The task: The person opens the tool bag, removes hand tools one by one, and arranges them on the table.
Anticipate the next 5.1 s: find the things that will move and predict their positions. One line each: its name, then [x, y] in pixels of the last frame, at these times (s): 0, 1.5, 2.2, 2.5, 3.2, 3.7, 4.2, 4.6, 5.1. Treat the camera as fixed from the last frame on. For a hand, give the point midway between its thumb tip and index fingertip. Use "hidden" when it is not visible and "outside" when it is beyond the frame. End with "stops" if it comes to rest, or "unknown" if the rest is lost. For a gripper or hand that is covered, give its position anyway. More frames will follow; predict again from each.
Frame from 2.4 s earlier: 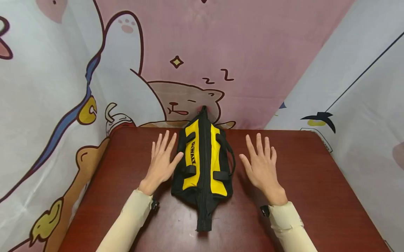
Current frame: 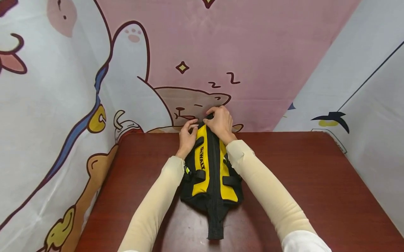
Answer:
left hand: [202, 123] [204, 124] [203, 124] [203, 123] [203, 123] [202, 123] [202, 123] [202, 122] [215, 133]
right hand: [210, 116] [217, 111] [217, 124] [219, 134] [224, 179] [225, 199] [226, 206] [229, 188] [222, 164]

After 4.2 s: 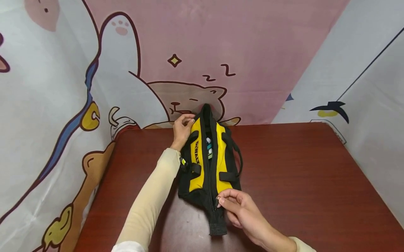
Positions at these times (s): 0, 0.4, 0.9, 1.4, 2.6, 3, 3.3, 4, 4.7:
left hand: [198, 118] [198, 116] [210, 128] [214, 133] [187, 135] [179, 134] [174, 133] [183, 136] [188, 139]
right hand: [222, 201] [225, 183] [218, 159] [216, 156] [242, 160] [253, 157] [258, 156] [251, 154] [245, 135]

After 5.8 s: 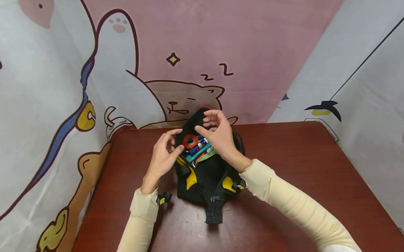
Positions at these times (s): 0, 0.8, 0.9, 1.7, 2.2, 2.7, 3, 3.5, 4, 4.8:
blue and white glue stick: [199, 146] [199, 146] [199, 146] [198, 146] [197, 147] [198, 147] [198, 147] [196, 146] [199, 141] [219, 132]
right hand: [205, 121] [201, 140] [202, 142] [200, 144] [199, 144] [201, 144] [201, 145] [199, 145] [203, 141] [225, 133]

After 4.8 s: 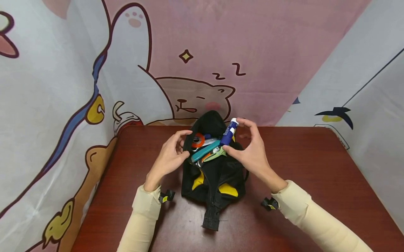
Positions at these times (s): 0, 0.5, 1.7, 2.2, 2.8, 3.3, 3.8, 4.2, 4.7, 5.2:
blue and white glue stick: [229, 132] [250, 135] [265, 148] [261, 155] [255, 164] stops
right hand: [235, 134] [256, 135] [271, 152] [266, 157] [260, 164] [257, 168] [257, 167] [258, 166] [260, 164] [256, 139]

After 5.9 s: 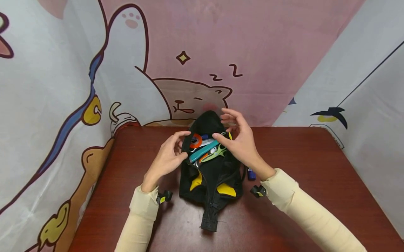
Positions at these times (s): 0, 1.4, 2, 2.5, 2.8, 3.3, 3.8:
light green scissors: [215, 154] [215, 154] [215, 154] [208, 158] [208, 158] [209, 156] [209, 152]
right hand: [223, 124] [206, 151] [207, 154] [208, 152] stops

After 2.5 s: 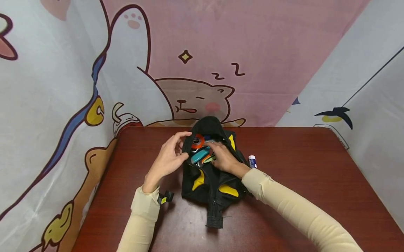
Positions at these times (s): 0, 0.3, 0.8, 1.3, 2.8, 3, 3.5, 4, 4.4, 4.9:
light green scissors: [210, 159] [211, 159] [212, 157] [211, 154] [224, 150] [228, 148] [249, 143] [266, 149] [269, 156] [269, 163]
right hand: [211, 153] [211, 152] [209, 151] [209, 151] [218, 137] [226, 134] [252, 127] [268, 133] [271, 141] [270, 149]

